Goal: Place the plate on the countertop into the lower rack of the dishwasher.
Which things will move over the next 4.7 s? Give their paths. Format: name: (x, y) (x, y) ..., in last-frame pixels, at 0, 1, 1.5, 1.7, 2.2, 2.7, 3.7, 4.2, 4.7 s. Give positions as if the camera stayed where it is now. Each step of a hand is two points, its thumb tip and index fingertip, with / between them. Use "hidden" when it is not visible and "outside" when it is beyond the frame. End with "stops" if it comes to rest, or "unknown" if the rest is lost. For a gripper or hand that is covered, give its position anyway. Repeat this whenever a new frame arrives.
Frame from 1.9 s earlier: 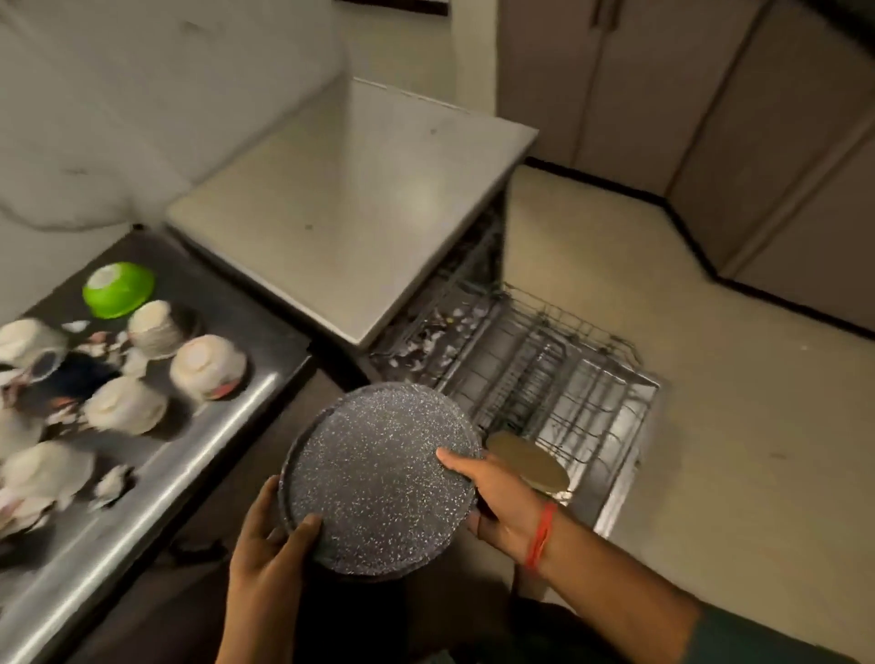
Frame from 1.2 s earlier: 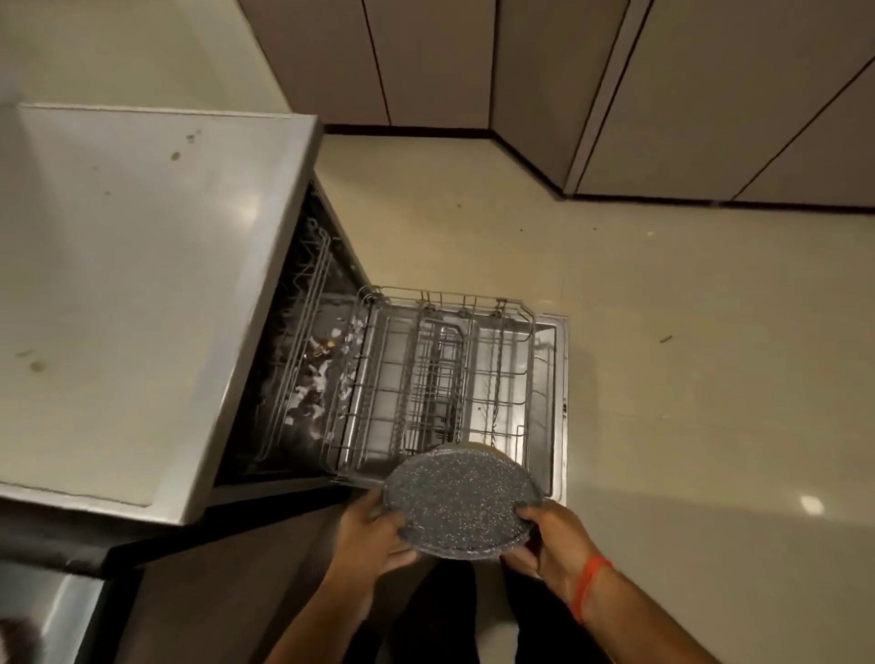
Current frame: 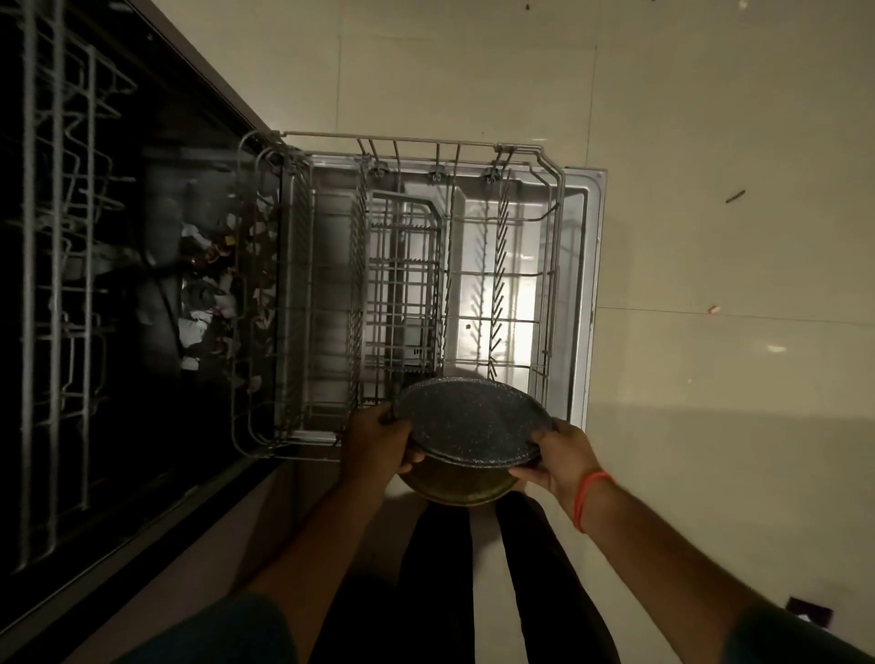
grey speckled plate: (472, 422) (469, 406) (461, 405) (461, 405) (461, 405) (461, 405) hidden hidden hidden
left hand: (406, 417)/(413, 407) (414, 386)/(406, 392) (380, 412)/(393, 414) (374, 430)/(383, 425) (372, 476)/(358, 464) (340, 641)/(297, 579) unknown
right hand: (525, 433)/(520, 422) (520, 408)/(525, 409) (539, 421)/(536, 424) (540, 428)/(532, 429) (531, 479)/(515, 482) (486, 580)/(501, 510) unknown

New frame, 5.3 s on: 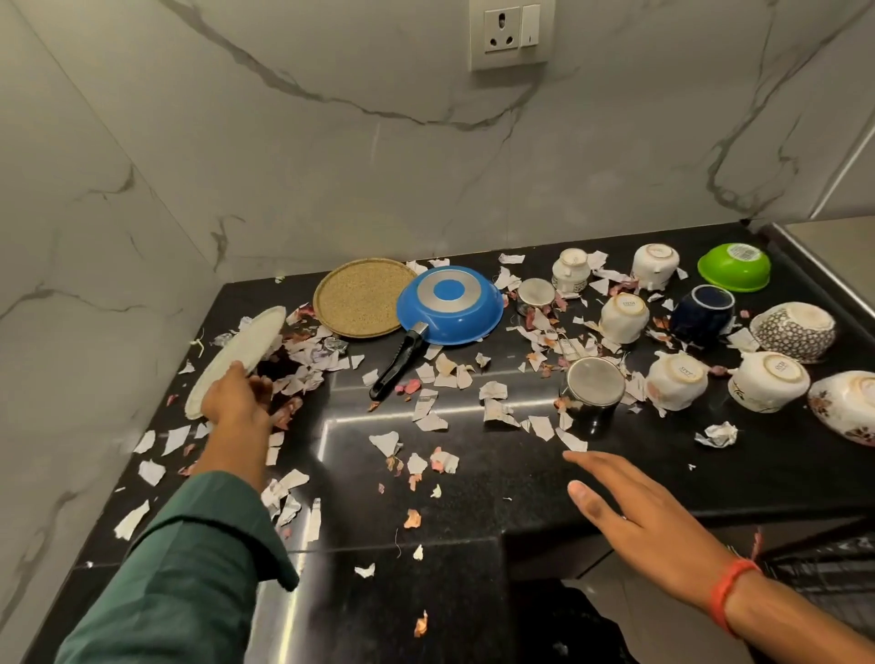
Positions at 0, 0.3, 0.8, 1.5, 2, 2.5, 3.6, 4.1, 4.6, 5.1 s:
white plate: (237, 359) (195, 348) (445, 421) (812, 573) outside outside outside outside outside outside
left hand: (243, 364)/(242, 368) (199, 379)/(189, 371) (384, 458)/(390, 488) (750, 548)/(684, 484) outside outside outside outside outside outside
right hand: (576, 485)/(561, 449) (542, 477)/(529, 441) (598, 388)/(546, 418) outside outside outside outside outside outside outside

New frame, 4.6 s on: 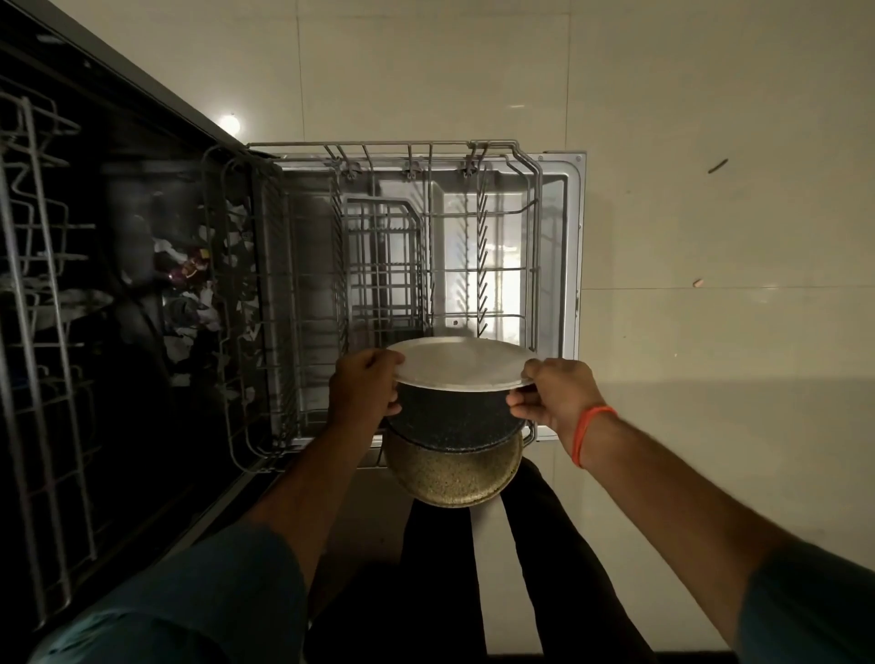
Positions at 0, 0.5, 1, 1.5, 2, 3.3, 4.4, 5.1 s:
white plate: (462, 363) (460, 348) (462, 325) stops
left hand: (395, 358)/(402, 362) (399, 351)/(403, 354) (406, 324)/(413, 329) (408, 357)/(400, 342) (386, 449)/(378, 423) unknown
right hand: (524, 373)/(519, 374) (519, 339)/(514, 345) (517, 322)/(538, 305) (507, 342)/(521, 320) (471, 427)/(479, 399) unknown

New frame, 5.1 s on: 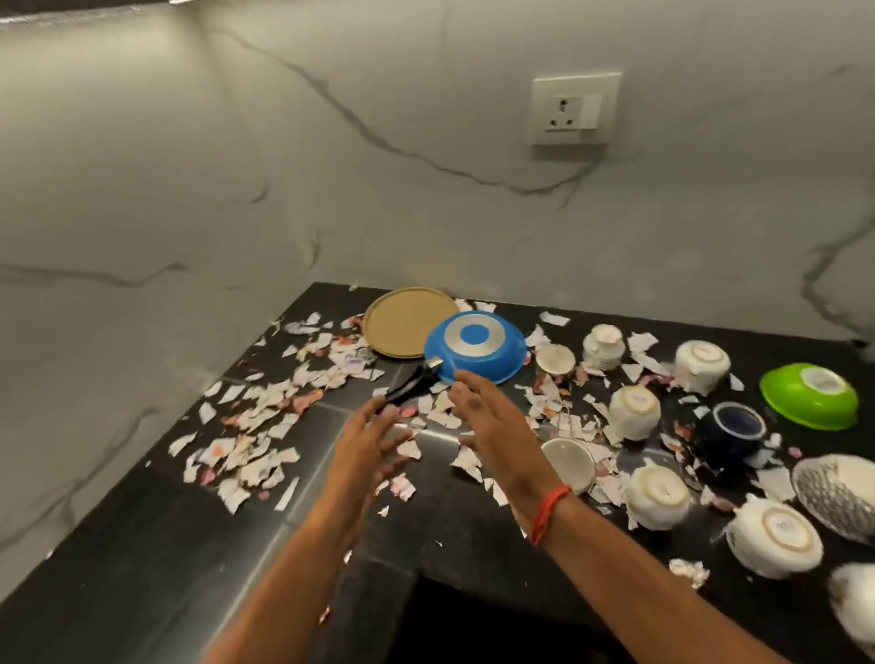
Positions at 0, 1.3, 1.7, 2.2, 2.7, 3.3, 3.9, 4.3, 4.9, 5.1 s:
tan speckled plate: (409, 322) (369, 314) (321, 339) (434, 454) outside hidden hidden hidden outside outside
left hand: (394, 406)/(392, 397) (352, 333)/(352, 325) (285, 364)/(289, 358) (378, 499)/(369, 436) outside unknown
right hand: (455, 382)/(449, 366) (422, 420)/(431, 405) (384, 446)/(385, 441) (523, 434)/(503, 433) outside unknown

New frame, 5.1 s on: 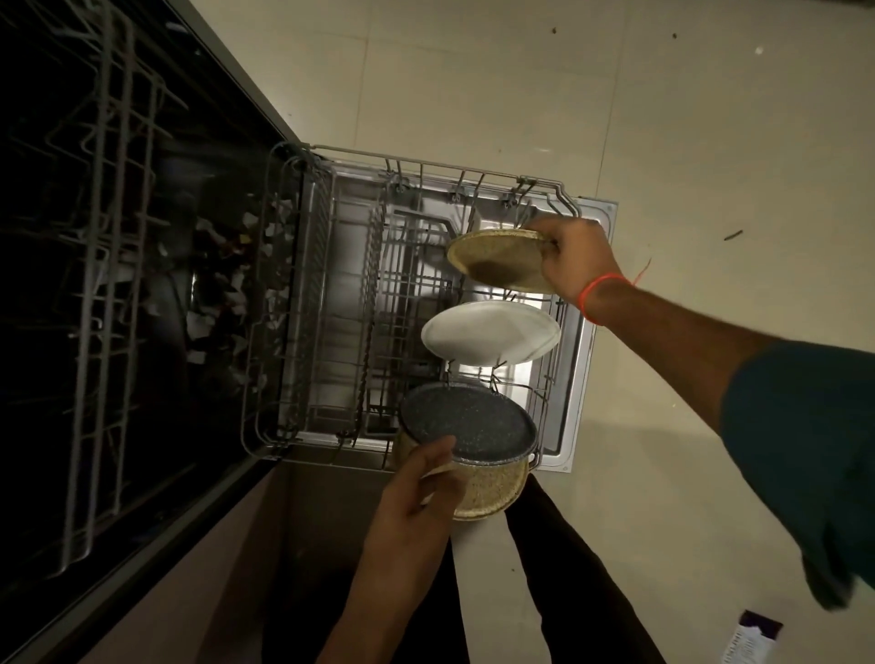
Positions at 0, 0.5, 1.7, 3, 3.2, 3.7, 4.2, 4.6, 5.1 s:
left hand: (457, 478)/(458, 440) (470, 455)/(465, 425) (452, 483)/(451, 446) unknown
right hand: (542, 252)/(521, 234) (535, 248)/(513, 234) (522, 270)/(531, 217) unknown

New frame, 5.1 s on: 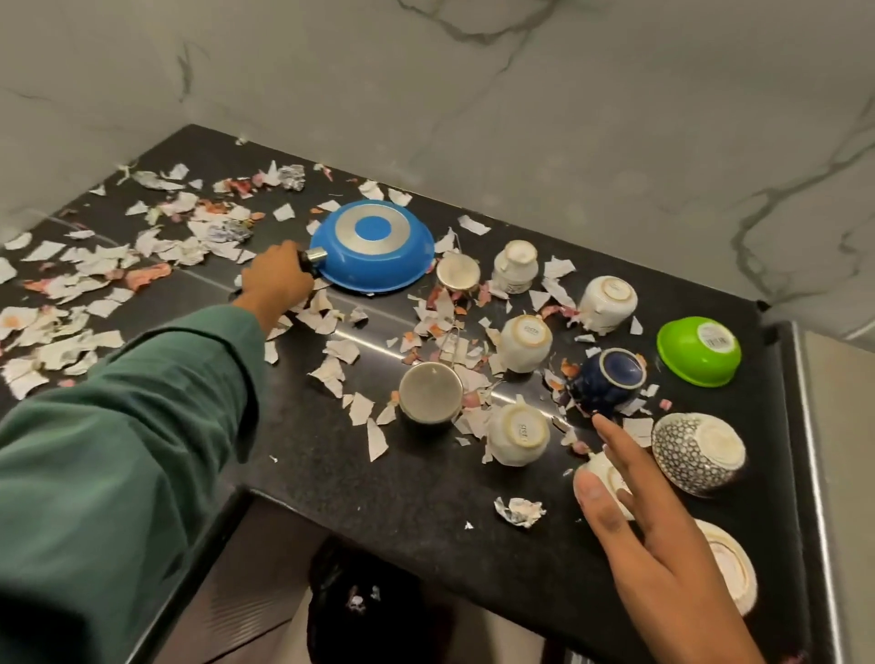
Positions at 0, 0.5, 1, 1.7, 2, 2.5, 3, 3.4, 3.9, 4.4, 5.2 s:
blue frying pan: (370, 245) (374, 200) (446, 201) outside outside outside outside outside outside outside outside
left hand: (308, 275)/(296, 262) (316, 232)/(299, 224) (421, 328)/(399, 296) outside outside outside outside outside outside outside outside
right hand: (584, 484)/(594, 407) (561, 481)/(573, 398) (587, 492)/(604, 418) outside outside outside outside outside outside outside outside

